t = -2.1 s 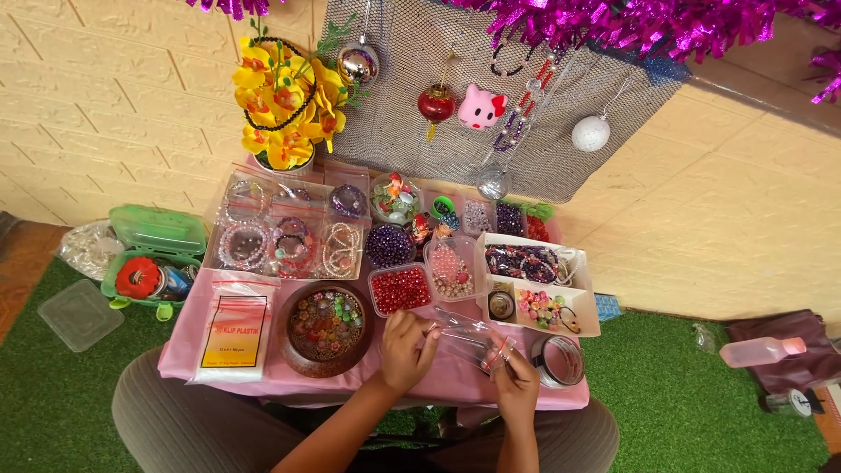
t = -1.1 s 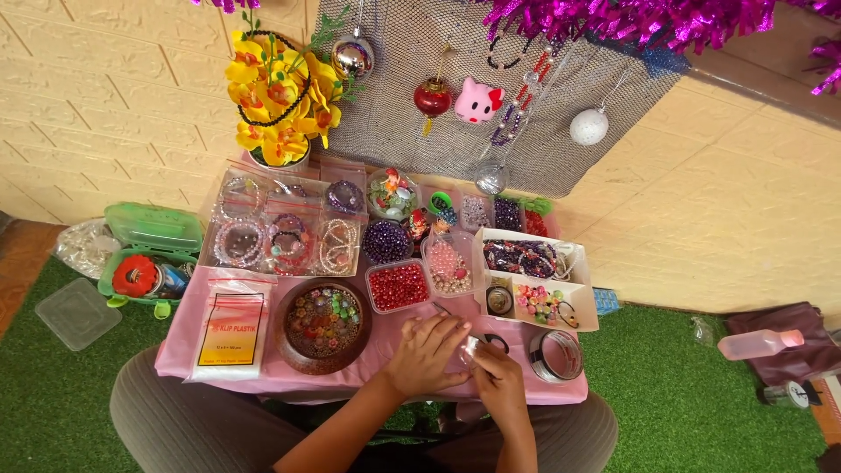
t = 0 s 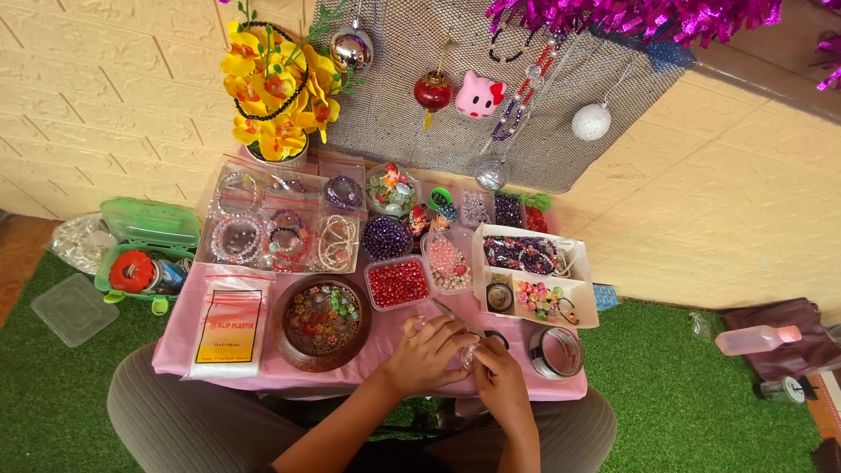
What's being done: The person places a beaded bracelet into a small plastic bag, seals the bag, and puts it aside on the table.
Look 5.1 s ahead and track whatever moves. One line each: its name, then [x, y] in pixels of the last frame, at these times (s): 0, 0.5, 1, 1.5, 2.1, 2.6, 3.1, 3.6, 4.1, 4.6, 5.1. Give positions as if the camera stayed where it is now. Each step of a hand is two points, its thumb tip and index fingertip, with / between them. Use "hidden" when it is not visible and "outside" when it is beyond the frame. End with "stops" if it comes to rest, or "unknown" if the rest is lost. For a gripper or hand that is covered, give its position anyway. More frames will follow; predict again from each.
bunch of red and white bracelets: hidden hidden hidden [536, 258] [531, 256] [563, 235] [598, 247] [553, 287] [544, 296] [535, 298] [535, 298]
left hand: [473, 366]/[472, 338] [470, 363]/[476, 336] [469, 356]/[469, 328] [465, 355]/[471, 325] [467, 353]/[472, 325] [466, 351]/[470, 326] stops
right hand: [475, 357]/[468, 359] [462, 367]/[462, 349] [488, 350]/[484, 331] [540, 262]/[528, 248] [534, 271]/[520, 244] [584, 245]/[584, 226] [627, 249]/[632, 231] [590, 279]/[577, 264] [560, 297]/[553, 283] [553, 257]/[543, 251] [525, 255]/[531, 249]

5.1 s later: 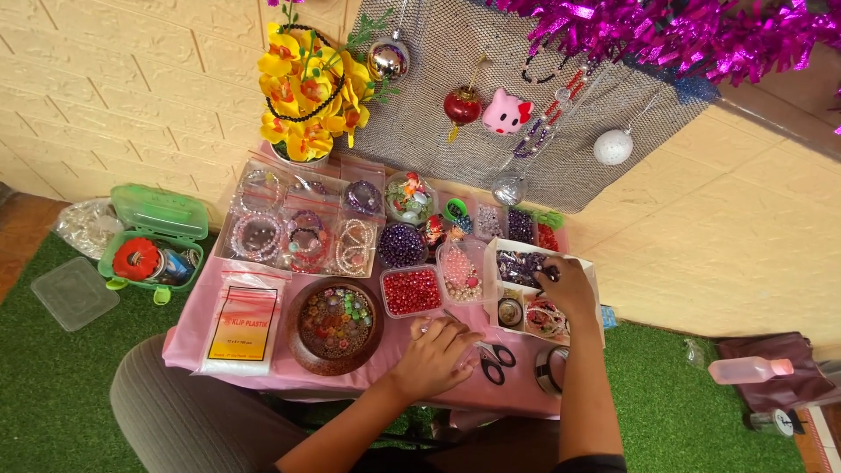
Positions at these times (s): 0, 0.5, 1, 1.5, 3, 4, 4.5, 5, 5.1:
purple and white beaded bracelet: [548, 273] [568, 266] [561, 270] [526, 294] [553, 356] [515, 336] [494, 342] [488, 324] [488, 335]
left hand: [473, 360]/[478, 336] [470, 361]/[478, 335] [468, 363]/[476, 335] [471, 360]/[477, 335] [471, 354]/[476, 332] [470, 355]/[474, 330] [472, 356]/[477, 324] [470, 357]/[462, 311] [473, 359]/[473, 322]
right hand: [536, 272]/[542, 266] [574, 265]/[567, 263] [567, 265]/[564, 258] [543, 297]/[529, 278] [547, 336]/[541, 322] [523, 343]/[519, 328] [518, 342]/[528, 319] [504, 337]/[516, 314] [498, 339]/[508, 315]

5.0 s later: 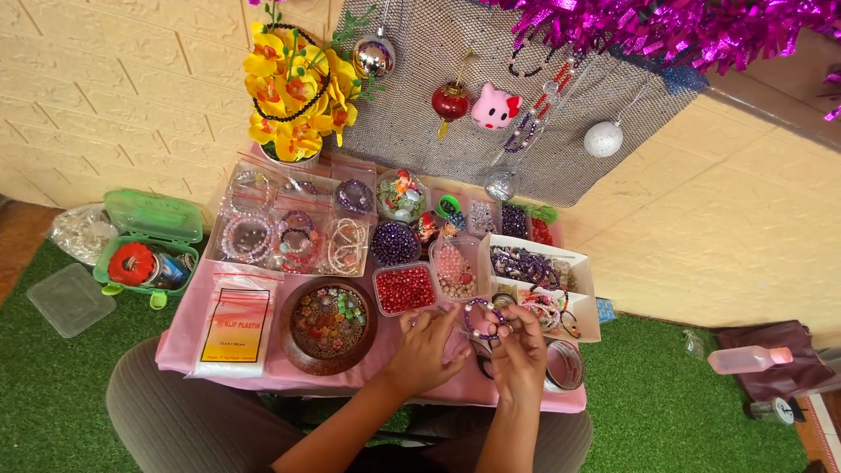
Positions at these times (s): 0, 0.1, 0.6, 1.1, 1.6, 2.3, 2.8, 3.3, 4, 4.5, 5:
purple and white beaded bracelet: [484, 319] [483, 330] [463, 320] [467, 320] [496, 340] [495, 339] [473, 336] [460, 339] [462, 335] [464, 333] [460, 342]
left hand: [466, 353]/[457, 307] [469, 355]/[469, 317] [462, 343]/[463, 308] [465, 343]/[458, 308] [466, 354]/[488, 333] [466, 350]/[461, 310] [463, 358]/[451, 307] stops
right hand: [499, 332]/[511, 308] [494, 333]/[503, 310] [479, 326]/[488, 314] [491, 324]/[493, 313] [492, 331]/[494, 312] [498, 329]/[498, 317] [484, 341]/[481, 324] [473, 343]/[467, 329] [475, 340]/[478, 311] [479, 340]/[480, 322] [465, 347]/[460, 329]

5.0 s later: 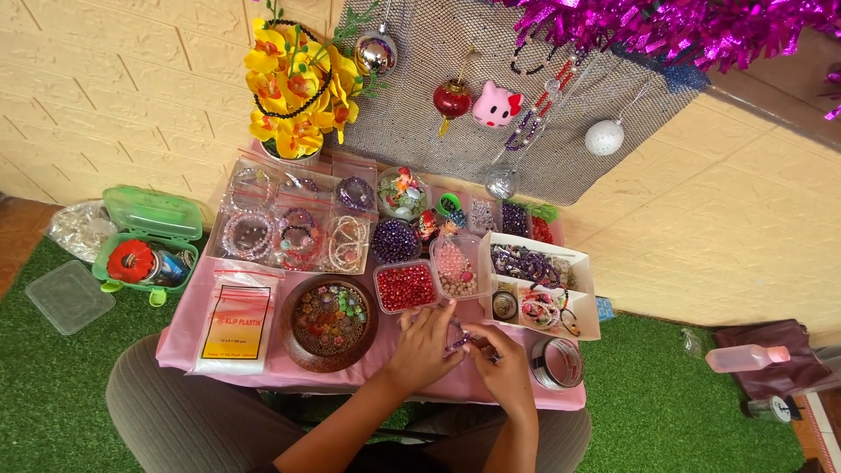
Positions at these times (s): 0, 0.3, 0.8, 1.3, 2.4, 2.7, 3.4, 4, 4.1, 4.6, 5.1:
small clear zip bag: [455, 340] [455, 340] [453, 342] [452, 340] [477, 326] [485, 323] [491, 325] [481, 324] [482, 324] [479, 324] [486, 326]
purple and white beaded bracelet: [460, 340] [457, 344] [454, 342] hidden [479, 330] stops
left hand: [467, 349]/[452, 301] [464, 347]/[451, 301] [462, 346]/[453, 303] [454, 347]/[453, 303] [448, 337]/[435, 292] [455, 335]/[445, 343] [457, 335]/[449, 331] [448, 327]/[445, 337] [449, 327]/[447, 332] [450, 327]/[447, 329] [452, 329]/[456, 324]
right hand: [466, 345]/[461, 327] [468, 339]/[457, 328] [464, 338]/[456, 334] [448, 353]/[447, 337] [518, 334]/[510, 326] [530, 335]/[527, 326] [531, 341]/[529, 331] [524, 339]/[522, 327] [524, 338]/[520, 329] [523, 335]/[517, 325] [526, 333]/[519, 322]

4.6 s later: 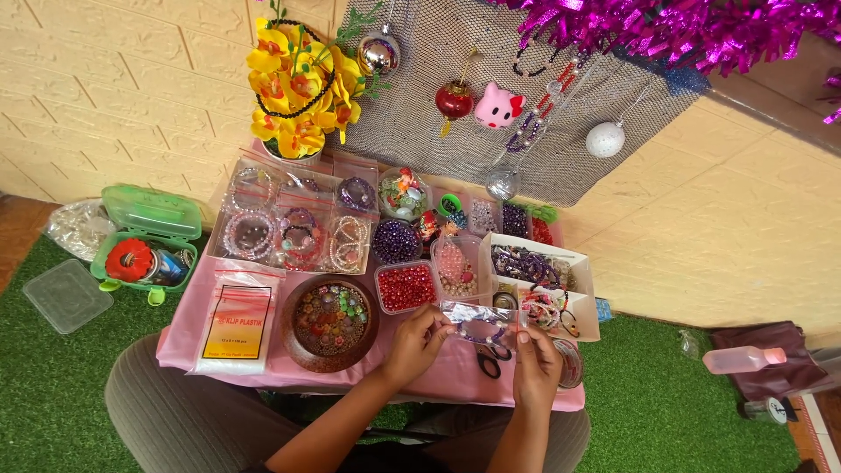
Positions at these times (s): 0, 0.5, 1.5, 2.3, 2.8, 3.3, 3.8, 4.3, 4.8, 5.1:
small clear zip bag: [480, 325] [487, 327] [484, 339] [471, 330] [463, 326] [466, 326] [462, 335] stops
purple and white beaded bracelet: [481, 328] [484, 327] [479, 340] [462, 346] [457, 340] [455, 343] stops
left hand: [451, 327]/[448, 329] [453, 330]/[457, 324] [446, 326]/[454, 307] [457, 340]/[459, 340] [453, 330]/[454, 325] [453, 331]/[453, 329] [454, 330]/[459, 324] [454, 331]/[460, 323] [450, 325]/[457, 327] [450, 325]/[453, 314]
right hand: [523, 336]/[517, 326] [526, 334]/[520, 323] [522, 351]/[520, 342] [504, 337]/[496, 310] [467, 336]/[467, 329] [468, 339]/[470, 322] [476, 335]/[475, 327] [478, 333]/[473, 328] [480, 334]/[473, 343] [478, 332]/[472, 342]

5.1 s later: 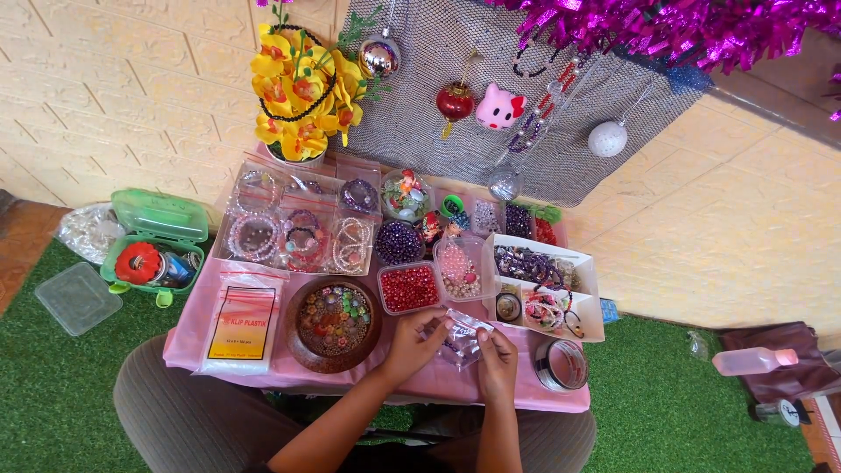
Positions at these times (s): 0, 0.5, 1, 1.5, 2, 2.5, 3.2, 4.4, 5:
left hand: [452, 325]/[456, 315] [450, 326]/[450, 323] [447, 321]/[445, 327] [451, 325]/[447, 324] [451, 327]/[450, 327] [456, 331]/[458, 327] [456, 329]/[455, 328] [464, 331]/[463, 327] [469, 335]/[469, 333]
right hand: [481, 333]/[475, 342] [482, 334]/[473, 345] [482, 336]/[474, 344] [468, 337]/[467, 331] [462, 335]/[461, 330] [461, 334]/[462, 329] [470, 330]/[469, 331] [471, 334]/[471, 331] [472, 338]/[473, 334]

